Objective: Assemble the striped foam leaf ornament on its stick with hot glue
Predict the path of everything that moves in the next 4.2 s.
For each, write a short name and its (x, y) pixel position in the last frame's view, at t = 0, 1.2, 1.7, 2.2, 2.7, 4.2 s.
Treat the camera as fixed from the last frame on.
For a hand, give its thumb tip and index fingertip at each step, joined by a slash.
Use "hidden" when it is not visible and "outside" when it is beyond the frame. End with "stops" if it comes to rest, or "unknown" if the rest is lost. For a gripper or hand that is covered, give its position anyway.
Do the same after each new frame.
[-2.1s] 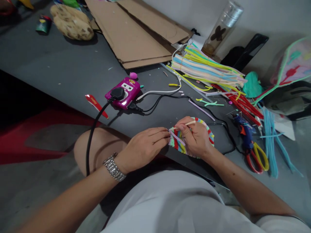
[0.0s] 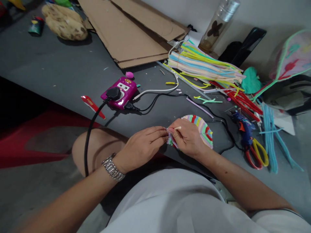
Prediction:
striped leaf ornament on wire stem: (194, 133) (194, 134) (190, 135) (191, 136) (193, 142) (195, 114)
short wooden stick: (177, 128) (181, 124) (224, 119) (241, 141) (230, 126) (239, 137)
left hand: (162, 142)/(169, 139) (159, 141)/(169, 139) (160, 139)/(167, 138) (161, 146)/(162, 146) (169, 164)/(165, 160) (190, 173)/(180, 167)
right hand: (170, 128)/(171, 137) (174, 125)/(174, 132) (220, 115)/(206, 121) (234, 139)/(227, 134) (224, 139)/(223, 129) (184, 191)/(180, 184)

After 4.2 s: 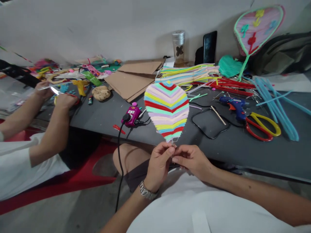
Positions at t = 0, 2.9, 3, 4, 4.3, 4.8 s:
striped leaf ornament on wire stem: (167, 110) (178, 104) (179, 103) (181, 101) stops
left hand: (175, 148)/(172, 149) (173, 139)/(166, 130) (180, 137)/(174, 131) (138, 149)/(138, 147) (157, 143)/(158, 153) (165, 138)/(165, 143)
right hand: (170, 160)/(173, 160) (181, 146)/(183, 149) (181, 146)/(184, 149) (182, 142)/(186, 146) stops

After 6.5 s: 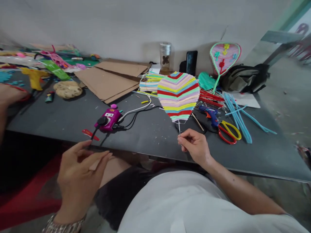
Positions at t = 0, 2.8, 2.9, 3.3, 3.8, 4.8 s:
striped leaf ornament on wire stem: (178, 96) (150, 123) stops
red and yellow scissors: (227, 131) (294, 153) (271, 153) (192, 150) (187, 147) (182, 148)
short lilac pipe cleaner piece: hidden hidden hidden hidden (151, 130) (158, 132)
right hand: (177, 138)/(180, 141) (301, 158)/(300, 160) unknown

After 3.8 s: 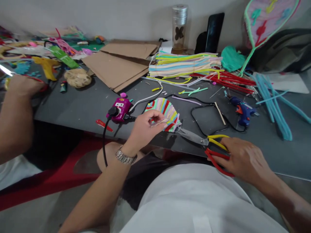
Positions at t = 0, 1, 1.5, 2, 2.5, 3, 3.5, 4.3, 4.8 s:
red and yellow scissors: (206, 142) (201, 143) (200, 144) (201, 144) (263, 137) (285, 145) stops
short lilac pipe cleaner piece: (165, 122) (172, 124) (173, 123) (172, 124) (171, 118) (165, 130) (182, 150) (151, 141) (128, 140)
left hand: (165, 123)/(164, 120) (175, 124)/(172, 127) (175, 125)/(172, 127) (174, 123)/(171, 126) (172, 121)/(168, 120) (166, 127)/(164, 123) (189, 163)/(186, 148) (150, 148)/(150, 150) (130, 148)/(131, 154)
right hand: (212, 153)/(221, 150) (208, 152)/(220, 151) (211, 153)/(217, 153) (210, 153)/(215, 151) (255, 146)/(268, 151) (285, 151)/(294, 155) (192, 153)/(192, 154) (193, 126)/(191, 127) (193, 111)/(192, 111)

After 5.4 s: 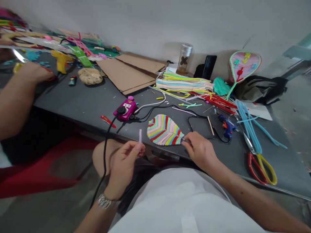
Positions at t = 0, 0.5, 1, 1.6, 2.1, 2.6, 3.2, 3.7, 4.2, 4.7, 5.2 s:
striped leaf ornament on wire stem: (164, 131) (164, 130) (167, 125) (165, 129) stops
short lilac pipe cleaner piece: (140, 136) (129, 132) (130, 135) (171, 163) (177, 149) (173, 160) (179, 149) (178, 147) (177, 144) stops
left hand: (141, 143)/(140, 149) (132, 140)/(131, 145) (133, 143)/(131, 149) (168, 165)/(165, 171) (156, 149)/(154, 156) (158, 134)/(158, 135) (144, 161)/(139, 166) (164, 150)/(165, 150) (172, 147)/(171, 146) (172, 145)/(174, 146) (172, 146)/(175, 146)
right hand: (187, 140)/(187, 142) (196, 137)/(192, 141) (173, 154)/(176, 155) (180, 160)/(172, 160) (185, 151)/(180, 153) (182, 157)/(178, 160) (187, 149)/(182, 149) (186, 143)/(182, 147) (183, 143)/(180, 148) stops

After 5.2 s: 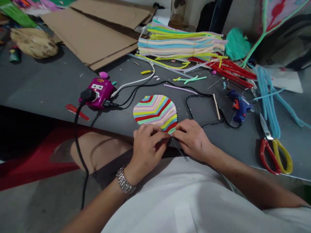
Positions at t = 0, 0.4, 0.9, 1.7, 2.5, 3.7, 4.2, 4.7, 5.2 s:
striped leaf ornament on wire stem: (156, 114) (156, 114) (156, 114) (160, 108) stops
short lilac pipe cleaner piece: (171, 135) (170, 135) (170, 136) (202, 119) (202, 119) (202, 119) (180, 123) (179, 121) (179, 120)
left hand: (164, 138)/(169, 137) (164, 138)/(169, 135) (164, 139)/(167, 134) (175, 129)/(174, 125) (169, 131)/(173, 128) (177, 121)/(180, 126) (168, 130)/(169, 127) stops
right hand: (178, 135)/(174, 139) (179, 133)/(173, 138) (180, 132)/(173, 136) (195, 130)/(194, 132) (183, 133)/(180, 137) (183, 137)/(180, 143) (185, 122)/(182, 126) (183, 120)/(181, 126) (182, 120)/(181, 127)

